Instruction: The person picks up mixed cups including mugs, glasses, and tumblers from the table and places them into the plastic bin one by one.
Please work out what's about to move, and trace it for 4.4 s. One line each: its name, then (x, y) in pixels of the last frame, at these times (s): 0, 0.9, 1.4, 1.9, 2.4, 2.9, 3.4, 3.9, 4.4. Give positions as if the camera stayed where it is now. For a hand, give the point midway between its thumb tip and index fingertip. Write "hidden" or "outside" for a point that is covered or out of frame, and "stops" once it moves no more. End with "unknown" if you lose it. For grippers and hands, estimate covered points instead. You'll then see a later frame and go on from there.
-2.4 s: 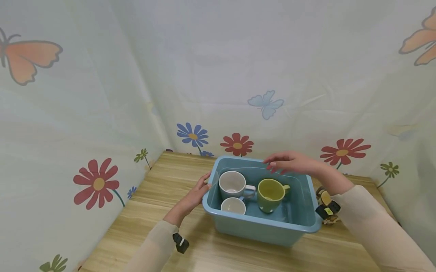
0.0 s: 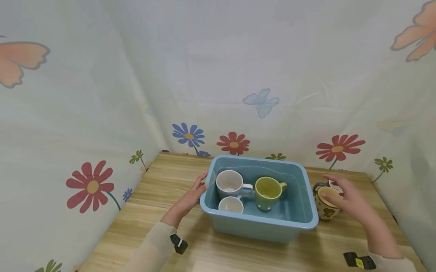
cream mug with leaf pattern: (327, 204) (325, 204) (324, 204) (326, 205) (327, 205) (328, 206) (329, 207) (332, 206) (338, 207)
right hand: (314, 185) (316, 197) (314, 195) (317, 192) (318, 194) (319, 195) (322, 198) (327, 200) (333, 201)

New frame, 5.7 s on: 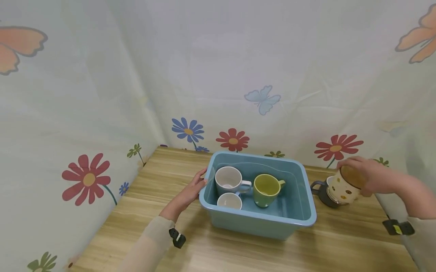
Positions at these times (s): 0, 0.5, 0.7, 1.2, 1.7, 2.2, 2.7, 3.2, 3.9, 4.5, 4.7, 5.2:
cream mug with leaf pattern: (346, 185) (339, 180) (335, 179) (326, 178) (311, 179) (293, 184) (281, 187) (272, 191) (264, 193) (258, 196) (258, 196) (255, 196)
right hand: (344, 180) (334, 173) (331, 173) (322, 172) (307, 173) (289, 178) (276, 182) (268, 184) (258, 187) (253, 189) (251, 189) (249, 188)

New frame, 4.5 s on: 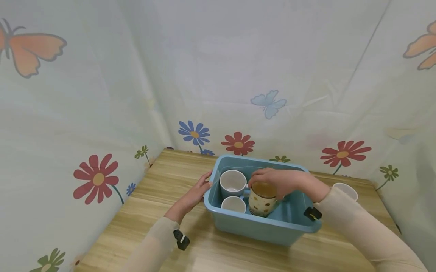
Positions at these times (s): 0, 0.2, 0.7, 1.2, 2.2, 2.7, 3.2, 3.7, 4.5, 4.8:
cream mug with leaf pattern: (263, 199) (262, 200) (259, 200) (259, 202) (256, 205) stops
right hand: (257, 193) (256, 193) (254, 192) (252, 194) (249, 202) (246, 204) (243, 203) (243, 204) (241, 192) (245, 187)

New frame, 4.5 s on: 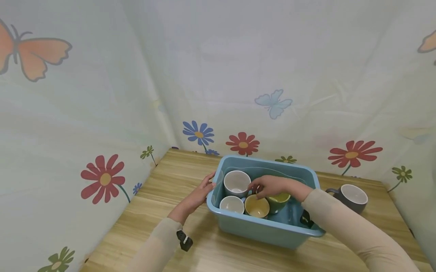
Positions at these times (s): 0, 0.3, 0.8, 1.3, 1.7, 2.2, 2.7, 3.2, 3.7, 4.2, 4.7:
right hand: (245, 193) (249, 188) (257, 179) (267, 170) (287, 164) (314, 166) (334, 168) (337, 176) (336, 183) (336, 181) (339, 180)

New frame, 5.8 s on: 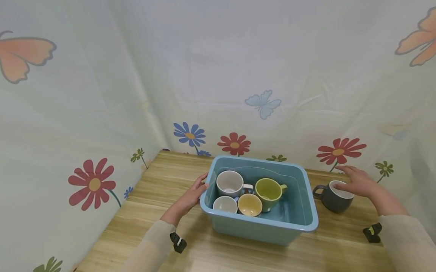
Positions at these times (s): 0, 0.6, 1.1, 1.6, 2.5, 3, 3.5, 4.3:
right hand: (328, 176) (330, 177) (329, 181) (328, 184) (325, 186) unknown

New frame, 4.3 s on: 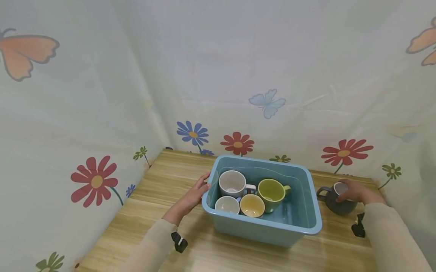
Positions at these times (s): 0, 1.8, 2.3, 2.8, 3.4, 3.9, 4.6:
dark gray mug with white interior: (341, 199) hidden hidden (357, 184) (355, 179) (350, 175) (338, 171)

